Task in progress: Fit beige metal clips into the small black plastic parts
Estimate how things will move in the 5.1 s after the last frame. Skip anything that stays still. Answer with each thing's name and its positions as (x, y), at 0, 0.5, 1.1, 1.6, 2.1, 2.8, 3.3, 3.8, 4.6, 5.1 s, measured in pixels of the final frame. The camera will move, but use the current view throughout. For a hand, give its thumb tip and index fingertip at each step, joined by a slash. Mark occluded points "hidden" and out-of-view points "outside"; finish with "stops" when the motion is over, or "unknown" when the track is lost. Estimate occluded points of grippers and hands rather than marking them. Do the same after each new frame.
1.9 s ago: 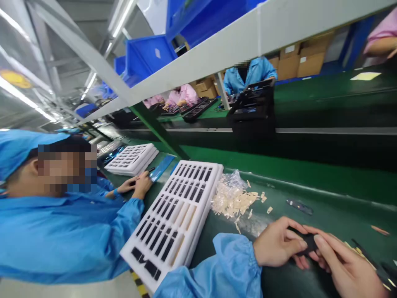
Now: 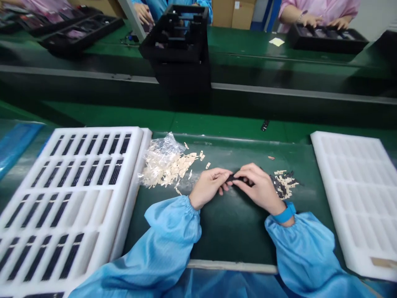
small black plastic part: (234, 177) (230, 175) (231, 176) (227, 177) (224, 174) (223, 174) (213, 171) (203, 167) (215, 176) (214, 178)
thin beige and black clip: hidden (260, 174) (262, 169) (258, 169) (233, 176) (233, 173) (227, 176) (234, 171) (230, 175) (229, 178)
right hand: (238, 178)/(236, 177) (261, 176)/(263, 174) (269, 169)/(267, 172) (260, 167)/(263, 169) (236, 174)/(235, 175) (233, 176)/(232, 177) (229, 179)/(231, 177) (234, 174)/(235, 176) (234, 177)/(233, 176) (230, 179)/(229, 179)

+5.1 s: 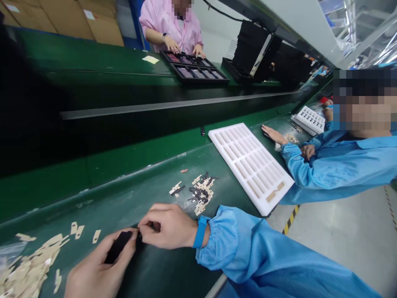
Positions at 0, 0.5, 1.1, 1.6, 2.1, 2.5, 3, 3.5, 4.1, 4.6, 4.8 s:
small black plastic part: (118, 247) (86, 252) (132, 239) (130, 239) (126, 241) (125, 240) (121, 238) (73, 248) (35, 272) outside outside
thin beige and black clip: (138, 233) (140, 234) (142, 236) (145, 229) (140, 231) (143, 227) (147, 217) (139, 241) hidden hidden hidden
left hand: (134, 238)/(130, 234) (108, 240)/(110, 240) (140, 235)/(143, 232) (141, 234)/(143, 232) (138, 234)/(140, 233) (137, 233)/(140, 233) (128, 233)/(131, 236) (92, 235)/(96, 236) (48, 249)/(63, 247) (11, 269)/(25, 262) (20, 271)/(34, 262)
right hand: (141, 232)/(139, 233) (157, 204)/(154, 210) (144, 228)/(144, 233) (148, 224)/(150, 228) (144, 228)/(142, 232) (147, 222)/(148, 227) (151, 213)/(150, 219) (143, 234)/(143, 244) (164, 267)/(151, 237) outside/(12, 295) outside/(79, 295)

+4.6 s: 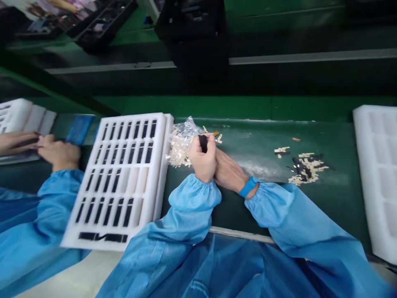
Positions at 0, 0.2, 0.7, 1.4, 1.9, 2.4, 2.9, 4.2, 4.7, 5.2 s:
small black plastic part: (203, 143) (209, 144) (218, 148) (244, 160) (247, 158) (254, 161) (254, 160) (254, 161) (254, 160) (249, 158)
thin beige and black clip: hidden hidden (231, 153) (258, 160) (259, 159) hidden hidden hidden hidden hidden
left hand: (214, 135)/(213, 136) (216, 138)/(217, 138) (227, 143)/(227, 143) (251, 161)/(249, 158) (255, 164)/(251, 154) (252, 165)/(254, 159) (253, 166)/(258, 157) (253, 166)/(257, 158) (257, 165)/(257, 158) (256, 159)/(254, 154)
right hand: (211, 168)/(205, 147) (223, 180)/(217, 167) (236, 161)/(230, 157) (264, 156)/(262, 167) (261, 158)/(263, 162) (258, 164)/(260, 164) (257, 163)/(259, 164) (257, 164)/(259, 164) (258, 164)/(259, 166) (285, 152)/(287, 145)

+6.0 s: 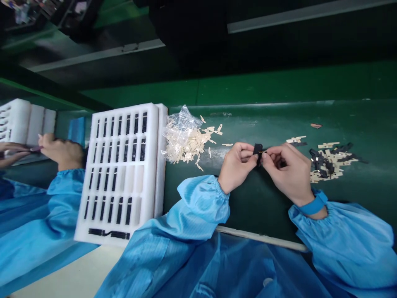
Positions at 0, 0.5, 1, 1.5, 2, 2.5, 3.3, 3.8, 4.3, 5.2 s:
small black plastic part: (258, 151) (263, 150) (266, 151) (266, 151) (270, 151) (277, 146) (286, 145) (291, 150) (290, 152) (304, 154)
left hand: (260, 157)/(252, 151) (262, 156)/(252, 151) (267, 159)/(254, 155) (264, 159)/(255, 154) (259, 159)/(257, 153) (267, 155)/(254, 152) (266, 159)/(257, 154) (263, 160)/(261, 157) (261, 158)/(260, 156) (262, 160)/(263, 158)
right hand: (267, 154)/(267, 157) (269, 152)/(266, 145) (269, 154)/(271, 157) (269, 155)/(270, 158) (269, 154)/(270, 157) (272, 150)/(271, 151) (267, 154)/(272, 156) (271, 158)/(270, 160) (271, 158)/(271, 158) (278, 150)/(280, 156)

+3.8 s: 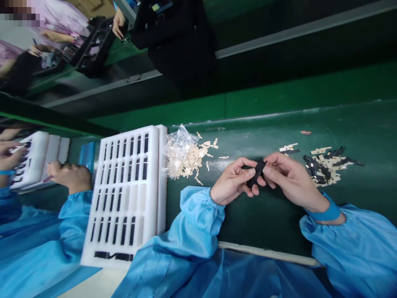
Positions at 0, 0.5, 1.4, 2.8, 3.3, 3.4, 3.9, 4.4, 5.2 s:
small black plastic part: (257, 171) (256, 171) (259, 173) (310, 177) (296, 173) (289, 172) (273, 174) (327, 87) (327, 87)
right hand: (263, 169)/(264, 170) (263, 169)/(264, 169) (268, 160)/(273, 166) (264, 154)/(261, 170) (251, 172)/(250, 162) (254, 166)/(250, 158) (261, 159)/(259, 168) (257, 163)/(254, 161) (293, 151)/(287, 151)

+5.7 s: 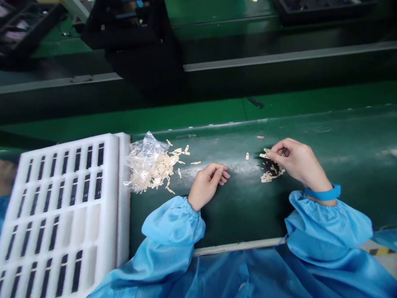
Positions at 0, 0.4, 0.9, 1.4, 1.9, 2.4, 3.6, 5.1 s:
pile of beige and black clips: (272, 166) (273, 164) (272, 159) (270, 158) (266, 162) (262, 163) (275, 160) (265, 163)
left hand: (225, 167)/(227, 170) (226, 167)/(227, 170) (227, 167)/(227, 169) (225, 168)/(229, 170) (225, 168)/(229, 170) (225, 168)/(228, 170) (225, 168)/(229, 170) (271, 186)/(257, 149)
right hand: (267, 151)/(273, 155) (271, 170)/(273, 151) (281, 157)/(269, 151) (284, 146)/(282, 142) (274, 155)/(275, 157) (271, 174)/(279, 150) (282, 150)/(277, 142) (269, 149)/(265, 136)

